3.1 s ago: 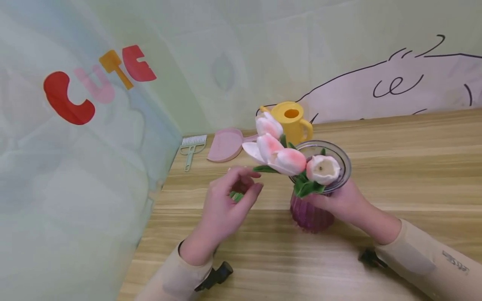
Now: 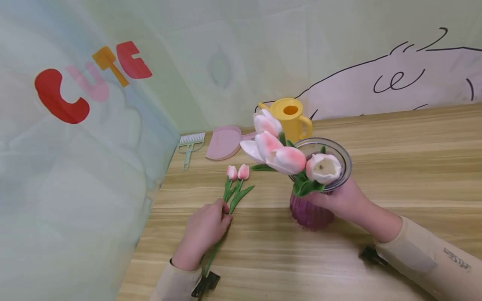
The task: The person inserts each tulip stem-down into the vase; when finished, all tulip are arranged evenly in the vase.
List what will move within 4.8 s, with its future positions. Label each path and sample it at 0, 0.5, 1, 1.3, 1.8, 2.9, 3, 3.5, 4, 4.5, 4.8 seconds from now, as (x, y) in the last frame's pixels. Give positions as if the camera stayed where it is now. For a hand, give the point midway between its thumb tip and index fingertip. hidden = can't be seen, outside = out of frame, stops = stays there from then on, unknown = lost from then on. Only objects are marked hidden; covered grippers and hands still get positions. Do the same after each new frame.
pink tulip with green stem: (233, 202) (232, 201) (233, 201) (235, 201) (238, 199) (240, 196) (237, 195) (229, 187) (224, 181) (220, 174) (218, 170)
left hand: (222, 214) (221, 211) (222, 211) (222, 210) (226, 208) (230, 208) (229, 206) (224, 199) (223, 194) (222, 186) (222, 182)

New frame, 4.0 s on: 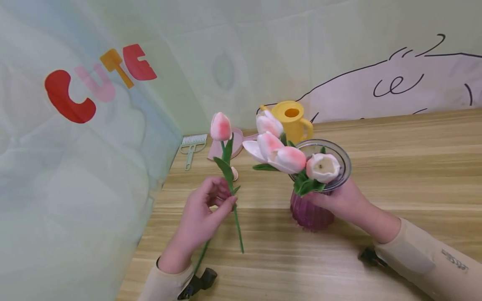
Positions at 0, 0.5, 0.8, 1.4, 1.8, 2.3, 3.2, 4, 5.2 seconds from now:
pink tulip with green stem: (229, 177) (225, 170) (222, 167) (207, 163) (198, 164) (186, 163) (148, 173) (128, 176) (125, 175)
left hand: (225, 193) (225, 185) (225, 181) (218, 175) (217, 172) (216, 170) (188, 166) (166, 168) (168, 167)

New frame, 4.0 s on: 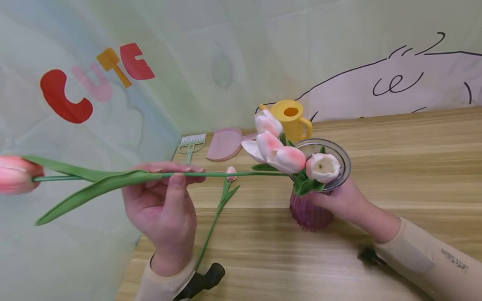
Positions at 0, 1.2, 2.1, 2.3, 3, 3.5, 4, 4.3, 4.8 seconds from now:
pink tulip with green stem: (124, 177) (122, 176) (118, 169) (122, 170) (150, 164) (178, 149) (202, 148) (207, 149) (208, 150)
left hand: (164, 169) (165, 168) (158, 161) (163, 162) (191, 155) (217, 147) (237, 147) (241, 150) (241, 148)

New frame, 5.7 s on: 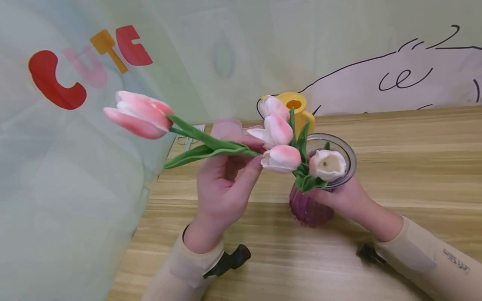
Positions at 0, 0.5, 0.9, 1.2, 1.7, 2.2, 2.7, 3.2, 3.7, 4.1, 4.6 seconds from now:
pink tulip with green stem: (218, 148) (223, 151) (228, 153) (232, 154) (238, 156) (241, 160) (253, 162) (259, 159) (263, 155) (272, 155) (280, 153)
left hand: (253, 151) (256, 156) (258, 158) (261, 159) (267, 160) (273, 160) (278, 161) (272, 160) (257, 160) (268, 161) (274, 161)

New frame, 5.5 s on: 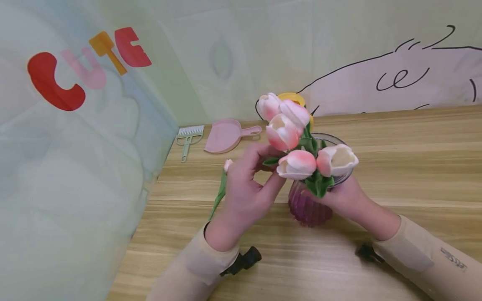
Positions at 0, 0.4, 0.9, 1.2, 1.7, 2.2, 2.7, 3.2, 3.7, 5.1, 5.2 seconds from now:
pink tulip with green stem: (288, 142) (296, 142) (313, 136) (326, 134) (315, 137) (308, 134) stops
left hand: (276, 159) (283, 162) (290, 170) (300, 176) (295, 173) (280, 172) (278, 176) (270, 178) (254, 193) (212, 198) (211, 198)

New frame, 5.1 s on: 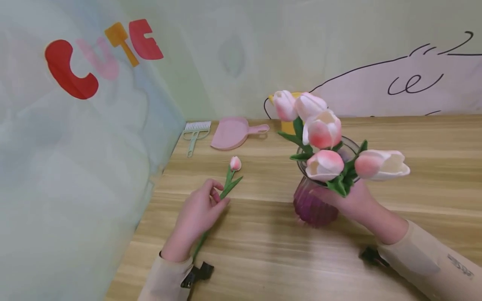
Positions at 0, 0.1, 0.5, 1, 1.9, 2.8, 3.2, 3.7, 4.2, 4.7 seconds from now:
pink tulip with green stem: (224, 192) (224, 192) (220, 194) (219, 194) (220, 187) (214, 172) (206, 169) (200, 167) (182, 171) (178, 172)
left hand: (217, 194) (217, 194) (211, 200) (208, 205) (211, 198) (211, 184) (208, 182) (205, 180) (200, 181) (200, 182)

